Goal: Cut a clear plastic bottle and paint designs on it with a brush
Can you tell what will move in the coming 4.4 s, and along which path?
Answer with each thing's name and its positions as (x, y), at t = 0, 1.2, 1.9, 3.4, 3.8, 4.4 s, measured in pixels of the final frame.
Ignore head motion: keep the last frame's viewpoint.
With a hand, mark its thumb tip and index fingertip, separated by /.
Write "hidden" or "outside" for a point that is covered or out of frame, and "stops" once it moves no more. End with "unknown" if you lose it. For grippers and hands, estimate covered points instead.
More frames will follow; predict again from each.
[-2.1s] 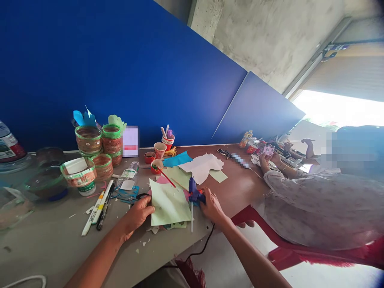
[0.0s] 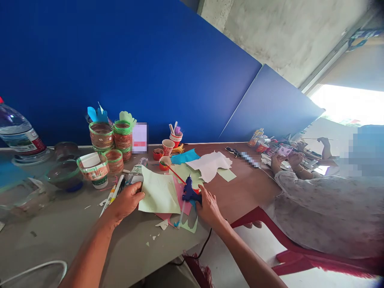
black-handled scissors: hidden hidden hidden (142, 202) (141, 204) (175, 248)
left hand: (149, 196)/(149, 195) (155, 194)/(155, 193) (161, 193)/(160, 186) unknown
right hand: (200, 204)/(198, 186) (181, 223)/(173, 215) (187, 246)/(179, 237) (145, 203)/(148, 195) (146, 204)/(147, 198) (189, 264)/(163, 246)

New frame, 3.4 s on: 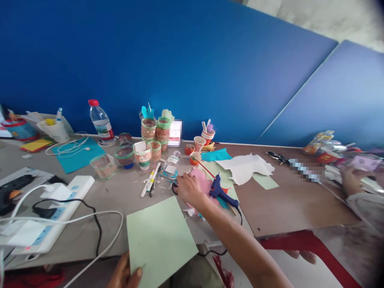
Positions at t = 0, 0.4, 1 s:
black-handled scissors: (174, 186) (173, 187) (199, 224)
right hand: (176, 187)/(179, 182) (177, 188)/(178, 184) (214, 243)/(190, 223)

